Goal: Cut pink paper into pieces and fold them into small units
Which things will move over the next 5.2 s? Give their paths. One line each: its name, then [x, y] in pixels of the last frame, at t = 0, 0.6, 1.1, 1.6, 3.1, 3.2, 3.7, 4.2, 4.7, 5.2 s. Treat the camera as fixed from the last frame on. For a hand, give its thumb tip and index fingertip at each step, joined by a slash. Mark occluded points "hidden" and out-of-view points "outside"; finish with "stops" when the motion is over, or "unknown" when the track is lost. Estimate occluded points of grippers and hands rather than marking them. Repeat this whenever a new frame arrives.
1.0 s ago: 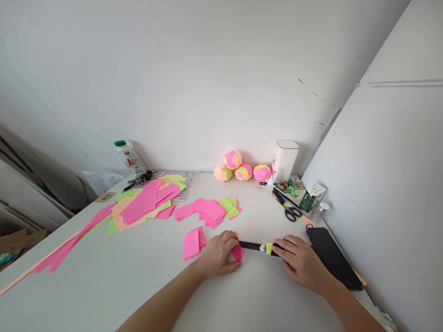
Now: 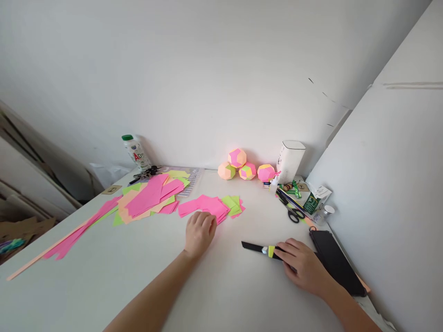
black utility knife with yellow band: [273, 253] [274, 252] [274, 252] [275, 251] [281, 252] [282, 253] [279, 261] stops
folded pink paper sheet: [202, 235] [202, 236] hidden hidden [241, 246] [239, 248] stops
left hand: [214, 219]/[216, 221] [206, 228]/[190, 224] unknown
right hand: [288, 258]/[273, 253] [288, 258]/[273, 253] [289, 258]/[273, 252] [290, 260]/[273, 252] [296, 258]/[279, 250] [298, 259]/[281, 252] [297, 267]/[279, 259] stops

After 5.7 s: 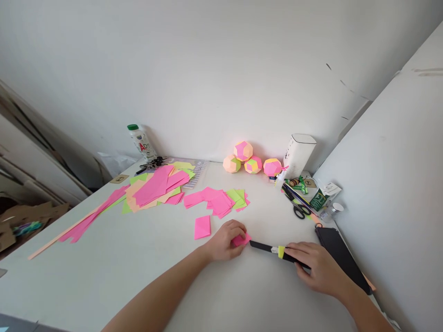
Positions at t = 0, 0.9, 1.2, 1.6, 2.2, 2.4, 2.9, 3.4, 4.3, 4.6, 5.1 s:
black utility knife with yellow band: [283, 253] [284, 257] [281, 256] [281, 254] [280, 253] [280, 255] [277, 258] [281, 255] [277, 252] stops
folded pink paper sheet: [241, 240] [243, 242] [243, 242] [243, 241] [244, 239] [245, 240] [247, 243] [247, 242] [246, 241] [247, 241] [249, 245]
left hand: [244, 246]/[245, 243] [243, 237]/[240, 242] [242, 237]/[240, 241] [244, 240]/[240, 245] [243, 243]/[243, 242] [244, 245]/[244, 244] [245, 248]/[244, 248] [246, 248]/[244, 246] [245, 248]/[241, 248] [245, 248]/[241, 249] [247, 252]/[243, 253]
right hand: [300, 261]/[283, 251] [301, 265]/[282, 255] [298, 264]/[279, 254] [298, 262]/[280, 254] [296, 262]/[278, 253] [297, 264]/[278, 254] [294, 268]/[275, 258] [298, 263]/[279, 254] [292, 259]/[275, 252] [289, 259]/[273, 250] [292, 263]/[275, 253]

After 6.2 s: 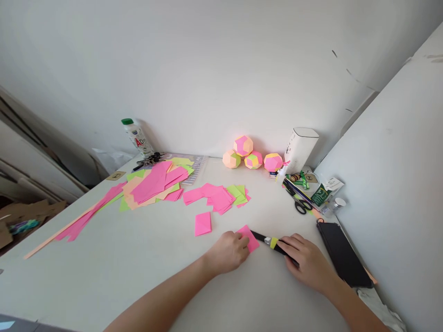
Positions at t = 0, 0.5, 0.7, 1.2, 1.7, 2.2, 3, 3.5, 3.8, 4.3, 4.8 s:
black utility knife with yellow band: [276, 244] [273, 242] [272, 242] [270, 241] [269, 240] [277, 246] [278, 246] [285, 237] stops
folded pink paper sheet: [249, 239] [249, 239] [249, 239] [250, 240] [250, 241] [251, 245] [245, 241] [246, 238] [246, 227] stops
left hand: [241, 246]/[235, 256] [241, 246]/[236, 257] [241, 247]/[236, 257] [251, 251]/[239, 255] [251, 250]/[239, 255] [253, 254]/[254, 235] [216, 209]/[224, 200] [239, 236]/[250, 236] [238, 232]/[239, 230] [243, 236]/[249, 225] [239, 225]/[246, 225]
right hand: [289, 252]/[275, 244] [286, 250]/[272, 241] [285, 250]/[271, 241] [283, 249]/[269, 240] [281, 249]/[268, 239] [291, 253]/[274, 244] [292, 253]/[276, 243] [299, 246]/[284, 236] stops

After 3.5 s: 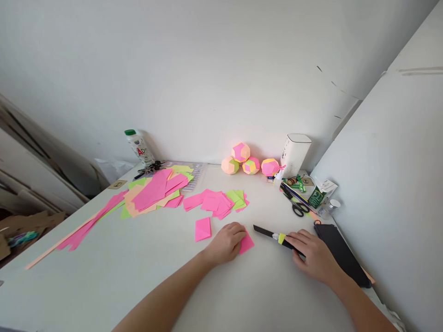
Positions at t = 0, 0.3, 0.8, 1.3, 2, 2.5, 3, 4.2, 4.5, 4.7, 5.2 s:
black utility knife with yellow band: [283, 240] [283, 241] [283, 243] [282, 243] [279, 249] [279, 250] [278, 250] [280, 249] [276, 251] stops
folded pink paper sheet: [245, 243] [245, 232] [245, 231] [245, 231] [246, 239] [247, 238] [248, 240] stops
left hand: [238, 241]/[249, 240] [237, 236]/[238, 235] [243, 241]/[248, 230] [239, 230]/[245, 230] [236, 238]/[244, 240] [248, 246]/[243, 245] [245, 243]/[245, 245] [245, 246]/[249, 245] stops
right hand: [297, 248]/[283, 239] [297, 248]/[283, 240] [297, 249]/[283, 241] [297, 250]/[282, 242] [295, 256]/[278, 248] [294, 257]/[277, 249] [294, 257]/[277, 250] [295, 257]/[278, 250] [291, 259]/[274, 249] stops

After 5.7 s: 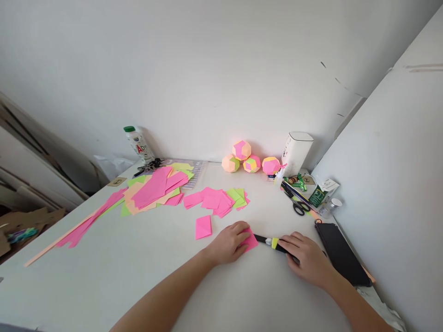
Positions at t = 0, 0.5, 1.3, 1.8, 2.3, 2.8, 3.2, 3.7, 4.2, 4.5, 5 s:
black utility knife with yellow band: [277, 244] [275, 247] [275, 244] [275, 242] [274, 241] [272, 239] [272, 238] [275, 244] [274, 245] [275, 245] [281, 236]
folded pink paper sheet: [250, 240] [250, 240] [250, 238] [251, 238] [250, 238] [250, 238] [250, 238] [249, 239] [247, 239] [247, 239] [247, 231]
small pink paper piece: hidden hidden hidden hidden hidden hidden hidden hidden [233, 214] [225, 203] [223, 205]
left hand: [246, 243]/[251, 240] [245, 244]/[248, 247] [245, 241]/[242, 248] [245, 241]/[241, 248] [244, 241]/[242, 248] [244, 242]/[241, 248] [244, 242]/[241, 248] [250, 254]/[248, 239] [227, 219]/[234, 215] [225, 219]/[234, 210] [243, 239]/[242, 239]
right hand: [290, 251]/[275, 243] [290, 253]/[274, 245] [290, 252]/[275, 243] [288, 249]/[274, 240] [286, 248]/[274, 239] [285, 247]/[273, 238] [285, 247]/[272, 238] [289, 250]/[274, 242] [289, 251]/[273, 244] [290, 251]/[274, 244] [293, 244]/[279, 235]

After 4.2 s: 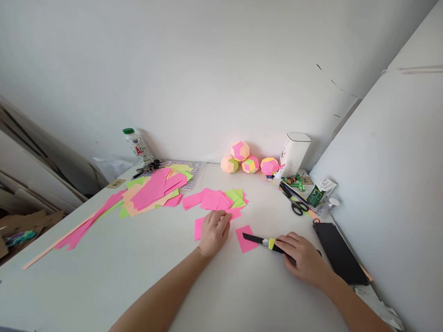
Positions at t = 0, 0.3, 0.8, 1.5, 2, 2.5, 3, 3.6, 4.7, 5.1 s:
black utility knife with yellow band: [273, 244] [273, 245] [279, 236] [279, 242] [277, 252] [278, 252] [277, 248] [278, 249] [277, 250] [275, 253]
small pink paper piece: [232, 214] [224, 204] stops
left hand: [226, 219]/[233, 215] [224, 220]/[233, 210] [242, 240]/[241, 239] [238, 238]/[244, 240] [235, 233]/[241, 234] [236, 232]/[241, 235] [243, 241]/[242, 234] [242, 239]/[239, 238] [242, 239]/[240, 238] [238, 233]/[243, 233]
right hand: [288, 251]/[272, 243] [288, 251]/[273, 244] [292, 243]/[278, 235] [293, 250]/[278, 241] [292, 260]/[276, 252] [293, 260]/[276, 252] [293, 256]/[277, 248] [293, 257]/[277, 250] [293, 258]/[276, 250] [289, 261]/[274, 254]

